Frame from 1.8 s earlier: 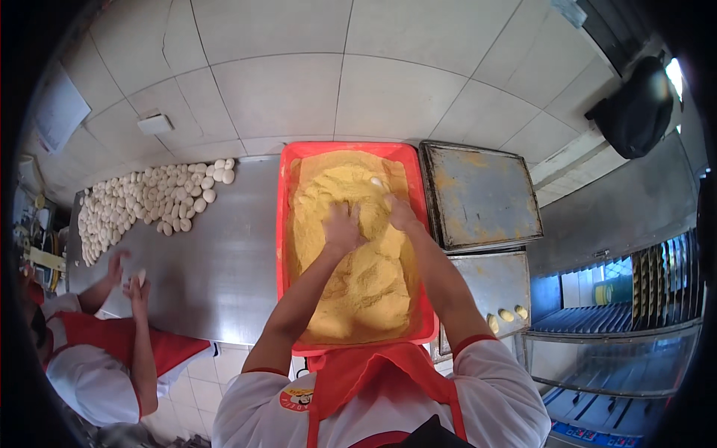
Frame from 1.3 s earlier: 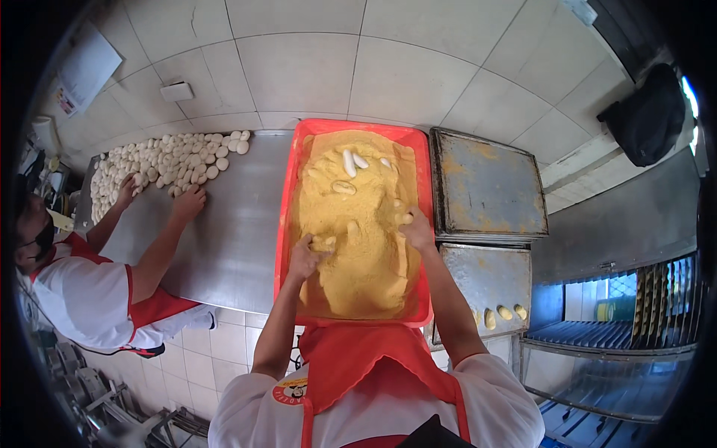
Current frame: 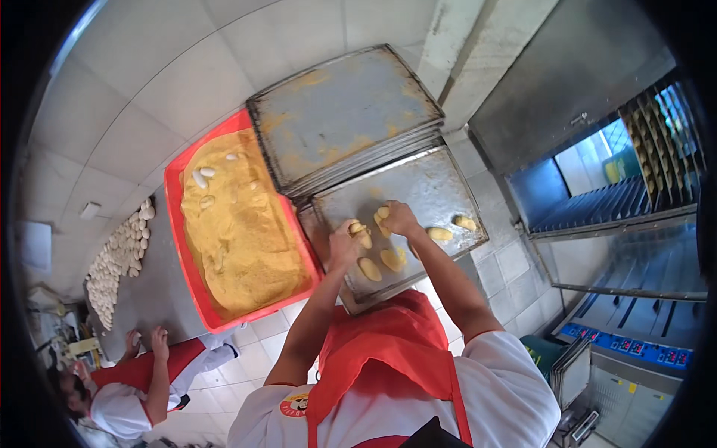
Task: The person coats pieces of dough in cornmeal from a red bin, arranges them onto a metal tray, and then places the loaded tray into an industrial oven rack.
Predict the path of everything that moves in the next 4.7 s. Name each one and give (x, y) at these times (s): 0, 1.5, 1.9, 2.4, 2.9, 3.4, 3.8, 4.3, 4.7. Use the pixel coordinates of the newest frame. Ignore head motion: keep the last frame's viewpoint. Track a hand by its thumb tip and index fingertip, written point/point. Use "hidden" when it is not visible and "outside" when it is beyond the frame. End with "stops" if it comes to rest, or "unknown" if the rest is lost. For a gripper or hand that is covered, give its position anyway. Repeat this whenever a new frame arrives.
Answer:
handful of coated dough pieces: (360, 233) (389, 220) (360, 234) stops
handful of coated dough pieces: (383, 218) (413, 209) stops
handful of coated dough pieces: hidden hidden hidden hidden hidden (227, 244) (217, 262) (228, 274) (323, 216)
handful of coated dough pieces: hidden hidden hidden hidden hidden (281, 225) (257, 237) (243, 287) (360, 193)
left hand: (364, 235)/(359, 224) (380, 223)/(372, 211) (249, 275)/(211, 261) (218, 181)/(203, 163) (244, 274)/(227, 253) (229, 248)/(221, 240) (212, 256)/(215, 255) (234, 271)/(228, 267) (322, 216)/(318, 210)
right hand: (377, 224)/(383, 207) (409, 215)/(410, 212) (291, 265)/(288, 233) (232, 175)/(235, 156) (265, 256)/(255, 227) (281, 240)/(280, 225) (260, 245)/(255, 235) (251, 291)/(250, 281) (354, 202)/(361, 189)

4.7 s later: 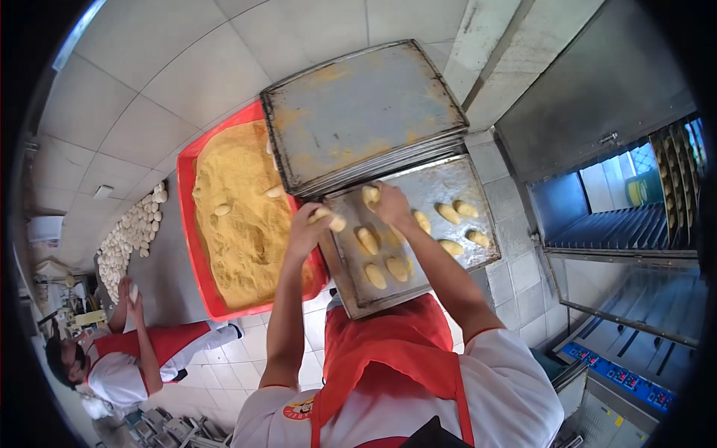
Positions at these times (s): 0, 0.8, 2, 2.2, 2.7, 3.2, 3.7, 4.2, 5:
metal baking tray: (406, 233) (406, 233) (408, 226) (407, 228) (497, 228) (616, 221) (635, 204) (642, 187) (651, 178)
handful of coated dough pieces: (329, 218) (374, 195) (350, 209) (350, 209) (350, 209) (350, 209) (350, 209) hidden hidden
handful of coated dough pieces: (371, 196) (441, 168) (446, 168) (446, 168) (446, 168) (446, 168) (446, 168) hidden hidden
left hand: (329, 219)/(325, 212) (383, 189)/(378, 176) (354, 266)/(339, 266) (355, 252)/(344, 256) (423, 223)/(400, 228) (588, 158)/(569, 161) (621, 147)/(606, 146) (632, 131)/(627, 131) (547, 152)/(541, 154)
right hand: (363, 205)/(372, 191) (435, 169)/(438, 165) (478, 218)/(480, 218) (484, 217)/(488, 221) (558, 269)/(547, 259) (610, 303)/(618, 285) (634, 273)/(637, 263) (655, 239)/(652, 232) (638, 183)/(640, 181)

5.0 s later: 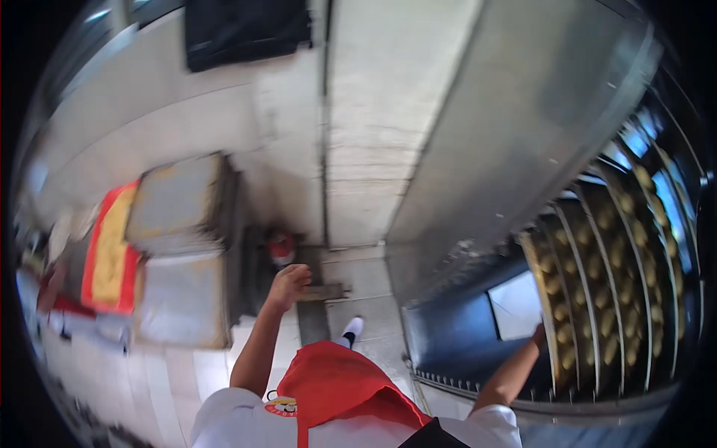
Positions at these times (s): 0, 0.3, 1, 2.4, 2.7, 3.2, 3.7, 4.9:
metal baking tray with yellow stains: (177, 198) (177, 198) (178, 205) (183, 323) (171, 296) (176, 292) stops
left hand: (302, 264)/(306, 266) (219, 301)/(226, 301) (140, 225)/(141, 225) (138, 323)/(148, 337) (126, 307)/(132, 301) (97, 282)/(107, 276) (118, 298)/(116, 285) (130, 204)/(130, 199)
right hand: (545, 308)/(551, 304) (441, 296)/(440, 295) (226, 209)/(243, 213) (241, 354)/(249, 348) (232, 325)/(250, 323) (140, 286)/(134, 283) (123, 276)/(131, 281) (146, 194)/(153, 192)

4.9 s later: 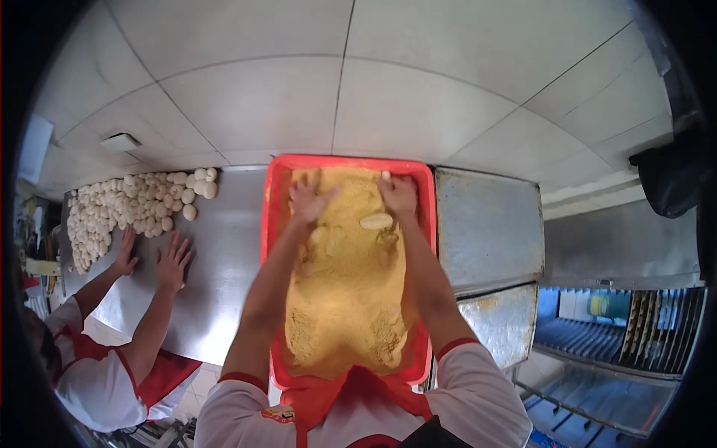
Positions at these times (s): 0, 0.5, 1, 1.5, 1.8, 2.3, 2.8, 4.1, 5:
handful of coated dough pieces: hidden hidden hidden (339, 309) (322, 333) (430, 364) (483, 367) (480, 371) (466, 375)
handful of coated dough pieces: hidden hidden hidden (357, 243) (320, 254) (449, 353) (487, 349) (514, 340) (519, 346)
left hand: (333, 193)/(312, 176) (346, 343)/(337, 313) (314, 262)/(307, 241) (360, 303)/(350, 292) (325, 313)/(325, 305) (427, 358)/(431, 350) (462, 365)/(466, 354) (461, 366)/(466, 356) (326, 283)/(304, 249)
right hand: (380, 180)/(386, 176) (362, 326)/(357, 300) (381, 266)/(385, 254) (351, 257)/(361, 242) (322, 268)/(330, 252) (446, 363)/(446, 352) (487, 352)/(488, 345) (512, 349)/(517, 340) (383, 250)/(394, 239)

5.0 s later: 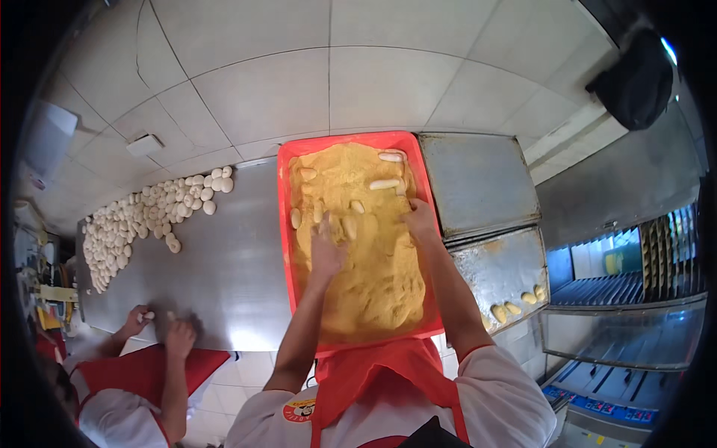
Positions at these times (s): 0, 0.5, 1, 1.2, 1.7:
handful of coated dough pieces: (348, 227) (349, 224) (321, 270) (323, 269) (344, 323)
left hand: (348, 242)/(325, 213) (350, 226)/(348, 217) (318, 264)/(319, 259) (320, 253)/(328, 253) (340, 309)/(340, 310)
right hand: (396, 211)/(405, 203) (400, 217)/(402, 208) (325, 255)/(323, 249) (331, 261)/(330, 259) (368, 248)/(362, 241)

